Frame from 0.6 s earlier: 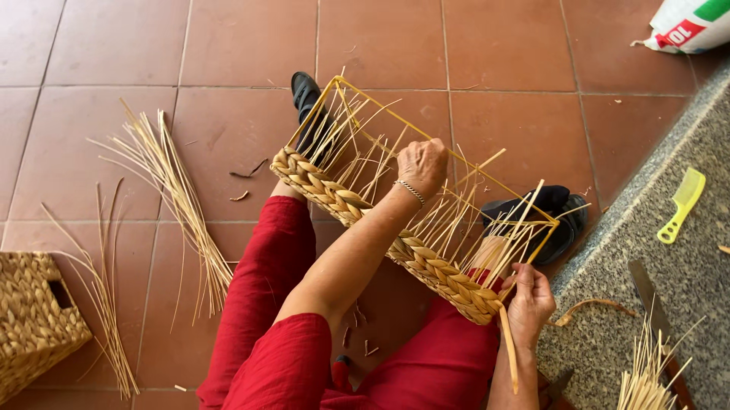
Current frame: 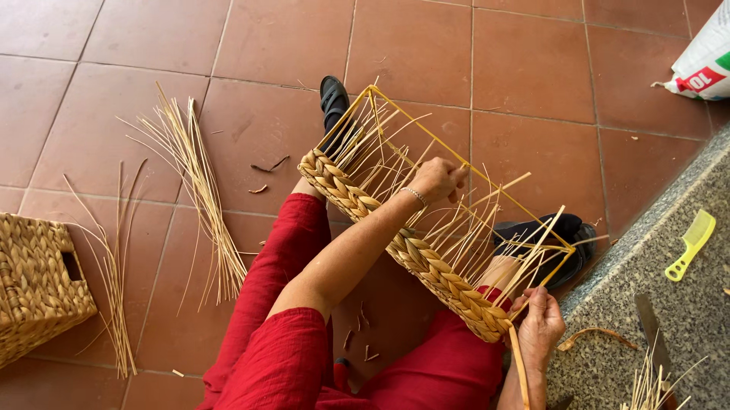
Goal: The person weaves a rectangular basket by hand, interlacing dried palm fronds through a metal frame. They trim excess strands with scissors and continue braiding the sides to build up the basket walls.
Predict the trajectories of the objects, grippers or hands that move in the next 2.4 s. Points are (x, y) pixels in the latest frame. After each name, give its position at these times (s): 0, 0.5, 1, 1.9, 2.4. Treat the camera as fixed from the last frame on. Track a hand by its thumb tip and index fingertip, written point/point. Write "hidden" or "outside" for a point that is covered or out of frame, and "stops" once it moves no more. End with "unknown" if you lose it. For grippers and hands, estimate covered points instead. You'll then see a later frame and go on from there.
left hand: (469, 171)/(464, 185) (401, 169)/(407, 153) (373, 140)/(375, 136) (428, 135)/(424, 132) (416, 117)/(416, 107)
right hand: (541, 286)/(526, 291) (548, 284)/(535, 293) (556, 292)/(542, 298) (551, 303)/(535, 310) (548, 308)/(532, 314)

